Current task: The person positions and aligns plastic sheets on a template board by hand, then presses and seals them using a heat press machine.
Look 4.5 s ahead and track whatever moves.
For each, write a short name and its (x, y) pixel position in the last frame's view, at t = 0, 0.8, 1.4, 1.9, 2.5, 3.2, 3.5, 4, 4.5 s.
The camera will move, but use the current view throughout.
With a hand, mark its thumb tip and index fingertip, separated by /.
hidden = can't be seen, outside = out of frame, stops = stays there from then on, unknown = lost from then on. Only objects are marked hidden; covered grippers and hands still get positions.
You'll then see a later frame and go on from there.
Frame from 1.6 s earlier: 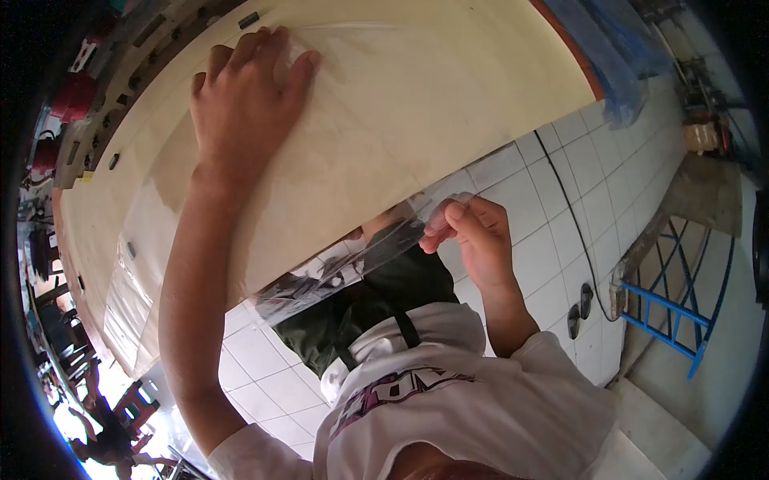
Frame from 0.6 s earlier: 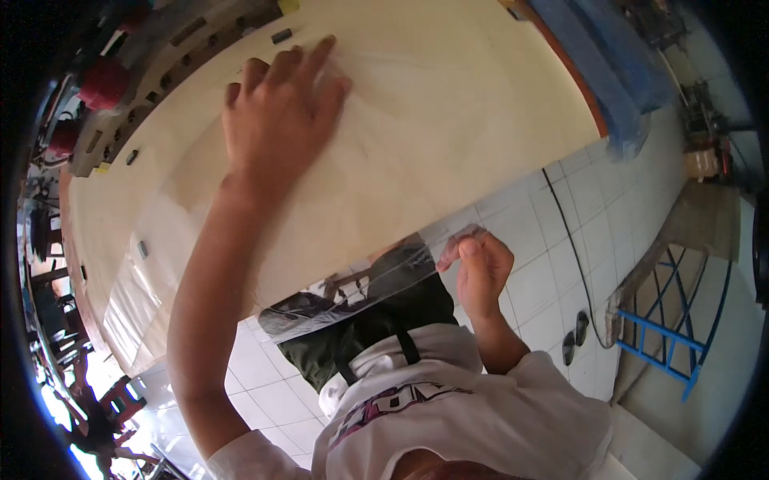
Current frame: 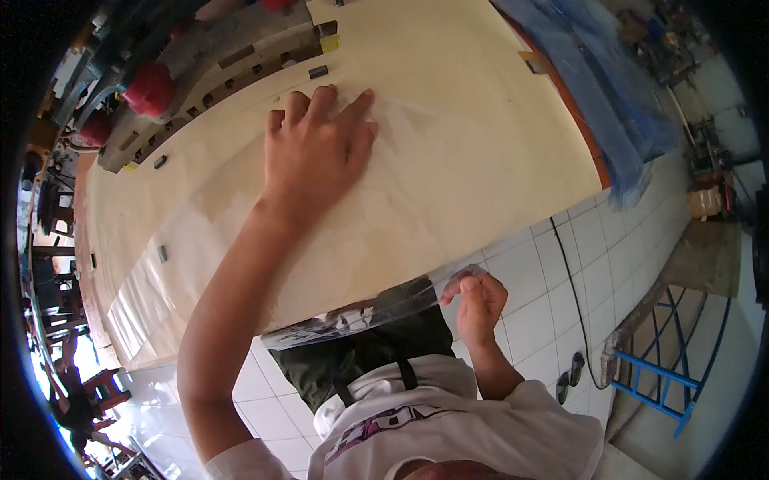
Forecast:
clear plastic sheet: (324, 222) (324, 225) (299, 240) (290, 232) (266, 240) (247, 241) (247, 224) (224, 236) (223, 262)
left hand: (364, 127)/(366, 97) (365, 128)/(363, 96) (334, 135)/(332, 113) (339, 133)/(330, 129) (341, 194)/(322, 147) (115, 273)/(106, 271) (113, 255)/(102, 254) (77, 256)/(69, 254) (179, 373)/(167, 381)
right hand: (465, 278)/(457, 297) (467, 281)/(454, 292) (577, 44)/(513, 19) (389, 140)/(388, 98) (364, 192)/(344, 137) (246, 233)/(221, 196) (197, 208)/(188, 174) (203, 197)/(186, 163) (206, 198)/(183, 152)

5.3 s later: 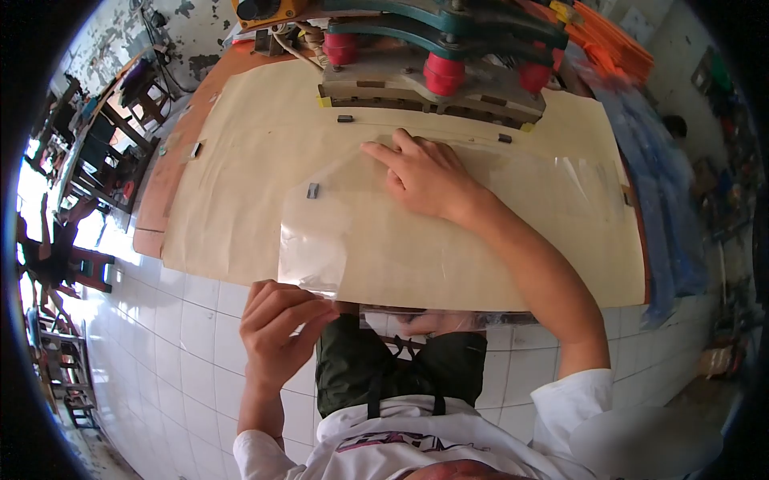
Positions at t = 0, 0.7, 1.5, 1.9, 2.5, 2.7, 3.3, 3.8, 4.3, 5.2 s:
clear plastic sheet: (433, 228) (437, 227) (397, 246) (401, 248) (427, 236) (427, 235) (427, 231) (412, 237) stops
left hand: (333, 309)/(324, 303) (359, 325)/(353, 320) (321, 328)/(349, 319) (346, 319)/(366, 322) (355, 318)/(370, 322) (356, 318)/(368, 323) (350, 319)/(367, 324) (341, 317)/(361, 322) (343, 318)/(360, 326) (356, 324)/(362, 328)
right hand: (399, 172)/(370, 146) (394, 175)/(376, 151) (382, 170)/(372, 152) (380, 168)/(370, 152) (396, 169)/(372, 149) (393, 175)/(378, 150) (390, 172)/(376, 142) (389, 173)/(375, 146) (383, 167)/(371, 144) (381, 165)/(377, 142)

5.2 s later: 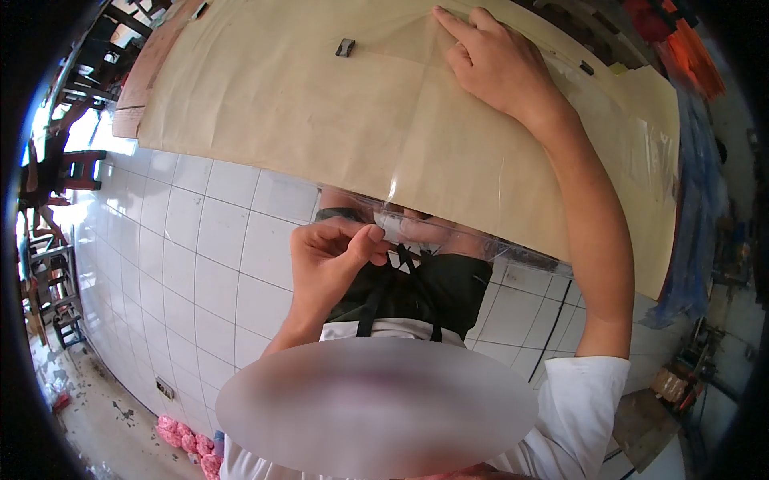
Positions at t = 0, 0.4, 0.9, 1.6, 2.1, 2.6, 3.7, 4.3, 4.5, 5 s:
clear plastic sheet: (475, 134) (476, 135) (473, 132) (469, 135) (460, 133) (468, 128) (460, 111) (450, 112) (444, 113) (443, 115)
left hand: (375, 229)/(380, 235) (375, 226)/(378, 237) (375, 226)/(377, 239) (348, 223)/(362, 236) (288, 208)/(267, 174) (229, 134)/(224, 125) (339, 76)/(351, 48) (335, 79)/(338, 49) (334, 76)/(336, 48) (331, 76)/(332, 52)
right hand: (454, 34)/(450, 11) (455, 35)/(450, 10) (462, 44)/(444, 11) (463, 44)/(443, 10) (458, 46)/(447, 13) (463, 44)/outside (466, 49)/(445, 22) (465, 50)/(439, 24) (462, 51)/(438, 24) (478, 127)/(453, 74)

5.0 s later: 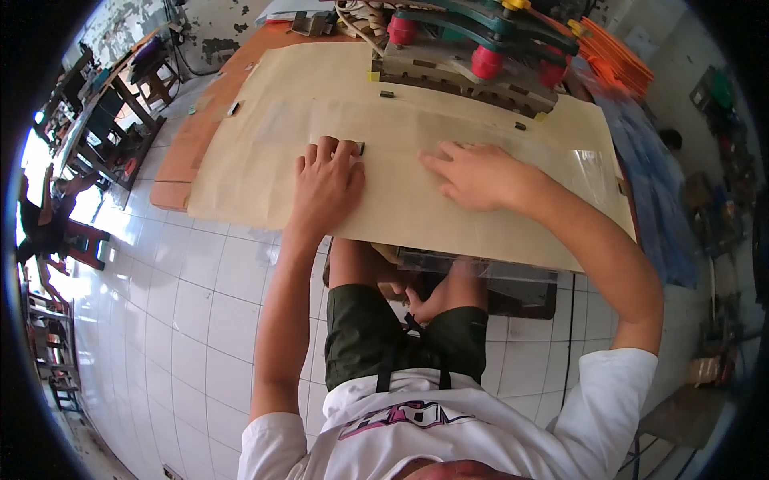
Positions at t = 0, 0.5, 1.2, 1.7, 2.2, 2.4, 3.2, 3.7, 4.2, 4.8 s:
clear plastic sheet: (427, 186) (427, 188) (450, 187) (460, 187) (504, 157) (524, 154) (519, 192) (482, 220) (454, 184) (460, 195)
left hand: (354, 168)/(352, 152) (350, 164)/(343, 162) (321, 138)/(321, 101) (305, 105)/(315, 95) (196, 53)/(212, 37) (167, 39)/(178, 17) (185, 106)/(185, 106) (211, 126)/(209, 129) (328, 107)/(317, 93) (453, 202)/(456, 161)
right hand: (449, 189)/(428, 158) (511, 262)/(488, 233) (622, 200)/(620, 167) (645, 163)/(645, 160) (698, 184)/(694, 174) (720, 199)/(716, 188) (698, 219)/(696, 228) (682, 220)/(681, 231) (613, 167)/(612, 152) (495, 217)/(496, 178)

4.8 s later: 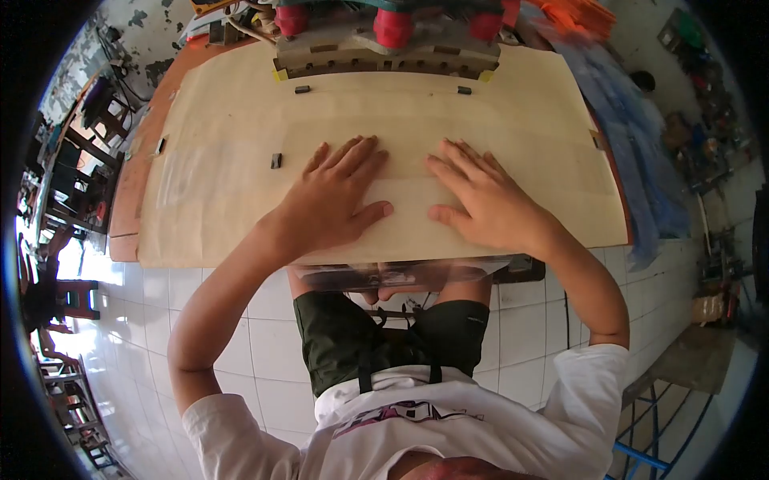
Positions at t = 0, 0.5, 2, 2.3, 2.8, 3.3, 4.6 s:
clear plastic sheet: (390, 192) (395, 179) (409, 176) (407, 176) (367, 178) (367, 174) (396, 173)
left hand: (382, 203)/(380, 152) (389, 208)/(381, 140) (395, 210)/(382, 136) (428, 214)/(419, 145) (413, 208)/(378, 154) (349, 204)/(327, 154) (350, 202)/(334, 154)
right hand: (437, 209)/(433, 161) (434, 213)/(433, 148) (458, 202)/(460, 159) (451, 205)/(450, 160) (453, 200)/(457, 151) (453, 195)/(459, 146) (462, 189)/(483, 151)

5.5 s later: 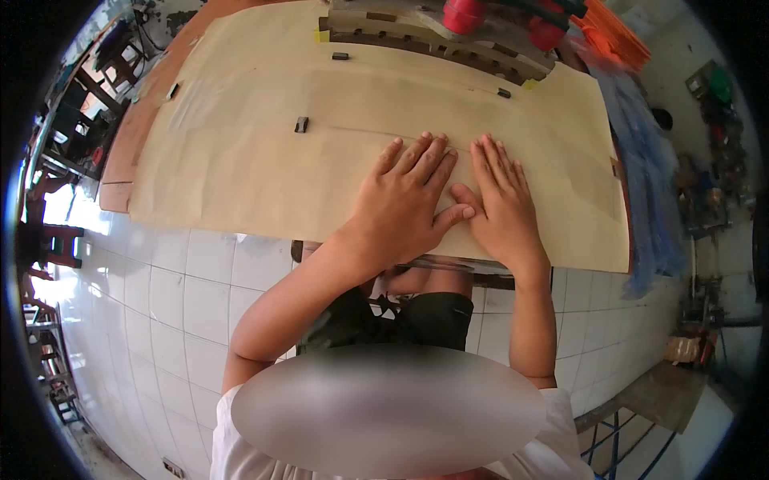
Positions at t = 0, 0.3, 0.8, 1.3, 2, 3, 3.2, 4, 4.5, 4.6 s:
clear plastic sheet: (402, 156) (398, 154) (392, 155) (394, 153) (431, 154) (405, 148) (405, 147) (394, 144) (387, 142) (385, 142)
left hand: (468, 209)/(448, 150) (415, 194)/(397, 137) (369, 182)/(350, 129) (343, 177)/(336, 145) (246, 121)/(234, 99) (268, 78)/(241, 59) (278, 69)/(252, 53) unknown
right hand: (456, 190)/(479, 144) (456, 189)/(482, 142) (458, 185)/(484, 139) (464, 174)/(487, 132) (575, 178)/(591, 167) (553, 132)/(562, 116) (546, 117)/(555, 102) unknown

